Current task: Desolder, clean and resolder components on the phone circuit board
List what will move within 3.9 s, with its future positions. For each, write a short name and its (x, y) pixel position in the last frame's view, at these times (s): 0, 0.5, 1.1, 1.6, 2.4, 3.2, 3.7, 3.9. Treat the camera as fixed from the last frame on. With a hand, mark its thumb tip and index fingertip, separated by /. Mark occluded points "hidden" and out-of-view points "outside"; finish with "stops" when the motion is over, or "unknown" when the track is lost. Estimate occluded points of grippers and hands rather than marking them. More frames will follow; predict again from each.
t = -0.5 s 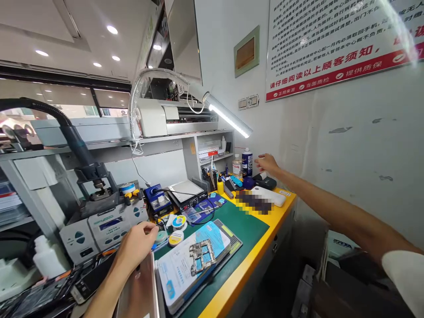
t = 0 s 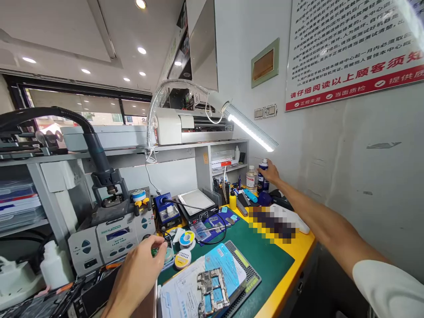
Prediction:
dark blue spray can with red straw: (263, 178) (273, 207) outside outside outside outside outside outside
phone circuit board: (213, 291) (213, 291) (213, 291) (209, 276) (203, 283) stops
left hand: (169, 243)/(164, 244) (184, 252)/(178, 252) (207, 293)/(200, 265) (209, 289)/(197, 269) (195, 296)/(191, 264) (191, 283)/(188, 258) (183, 266)/(177, 251) (183, 267)/(177, 252)

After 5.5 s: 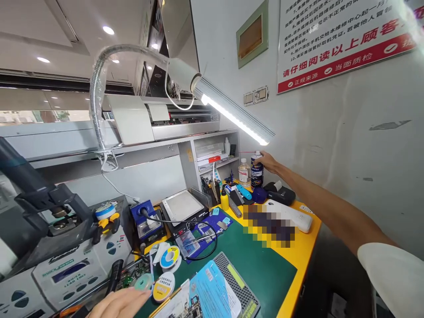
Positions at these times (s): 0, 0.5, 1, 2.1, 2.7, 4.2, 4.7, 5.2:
phone circuit board: (189, 310) (189, 310) (189, 310) outside outside stops
white toothbrush: hidden hidden hidden (211, 283) (219, 298) (214, 282) (214, 285) (216, 291)

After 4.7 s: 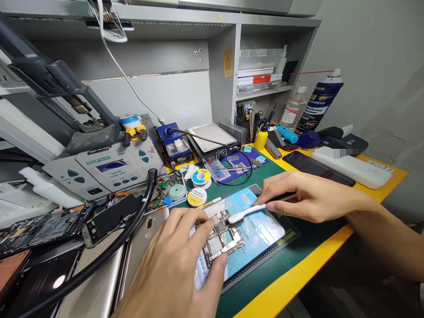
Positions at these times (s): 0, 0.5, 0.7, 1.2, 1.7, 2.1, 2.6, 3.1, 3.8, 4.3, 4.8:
white toothbrush: (254, 208) (255, 213) (256, 218) (255, 217) (252, 209) (256, 223) (249, 216) (244, 209) (242, 215) (242, 216) (250, 211)
right hand: (267, 211)/(257, 213) (271, 210)/(258, 216) (270, 209)/(256, 216) (271, 210)/(258, 218) (272, 209)/(258, 216) (273, 213)/(259, 222) (271, 211)/(253, 220) (269, 208)/(249, 213) (265, 210)/(246, 217) (265, 211)/(248, 219) (265, 209)/(254, 219)

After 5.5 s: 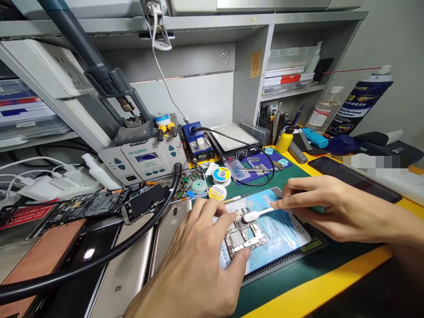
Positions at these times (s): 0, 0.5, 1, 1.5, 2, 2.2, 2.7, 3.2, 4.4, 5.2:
white toothbrush: (268, 210) (266, 204) (276, 220) (271, 208) (281, 229) (273, 215) (270, 212) (268, 211) (257, 213) (263, 217)
right hand: (285, 211)/(268, 216) (290, 206)/(273, 210) (296, 215)/(279, 223) (296, 211)/(278, 217) (298, 218)/(280, 225) (295, 215)/(279, 221) (295, 214)/(278, 220) (293, 213)/(272, 216) (285, 211)/(262, 213) (291, 215)/(269, 221)

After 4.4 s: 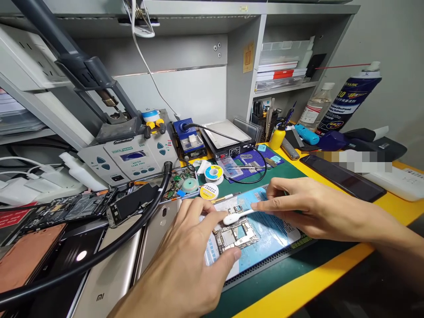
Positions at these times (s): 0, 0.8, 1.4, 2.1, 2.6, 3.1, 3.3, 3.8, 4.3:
white toothbrush: (248, 212) (254, 216) (249, 215) (262, 211) (256, 216) (250, 214) (260, 204) (261, 205) (269, 220)
right hand: (276, 209)/(253, 212) (282, 213)/(260, 220) (281, 212)/(256, 216) (284, 211)/(266, 216) (280, 212)/(258, 215) (276, 210)/(255, 213) (279, 205)/(261, 206) (282, 205)/(263, 208) (288, 212)/(272, 222)

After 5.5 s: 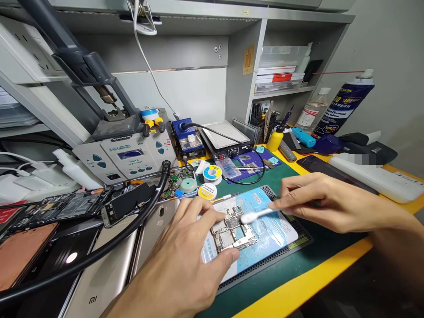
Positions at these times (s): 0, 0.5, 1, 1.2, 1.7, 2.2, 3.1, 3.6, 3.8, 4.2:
white toothbrush: (266, 212) (261, 200) (265, 184) (264, 186) (262, 191) (265, 223) (277, 215) (272, 218) (260, 226) (260, 229)
left hand: (229, 245)/(230, 225) (228, 243)/(228, 222) (224, 239)/(230, 216) (224, 238)/(230, 215) (225, 239)/(229, 217) (227, 240)/(229, 221) stops
right hand: (285, 210)/(269, 215) (283, 203)/(266, 204) (280, 188)/(267, 186) (278, 189)/(266, 188) (275, 195)/(262, 193) (276, 221)/(271, 224) (289, 212)/(283, 220) (287, 217)/(275, 225) (286, 219)/(271, 228) (288, 221)/(273, 229)

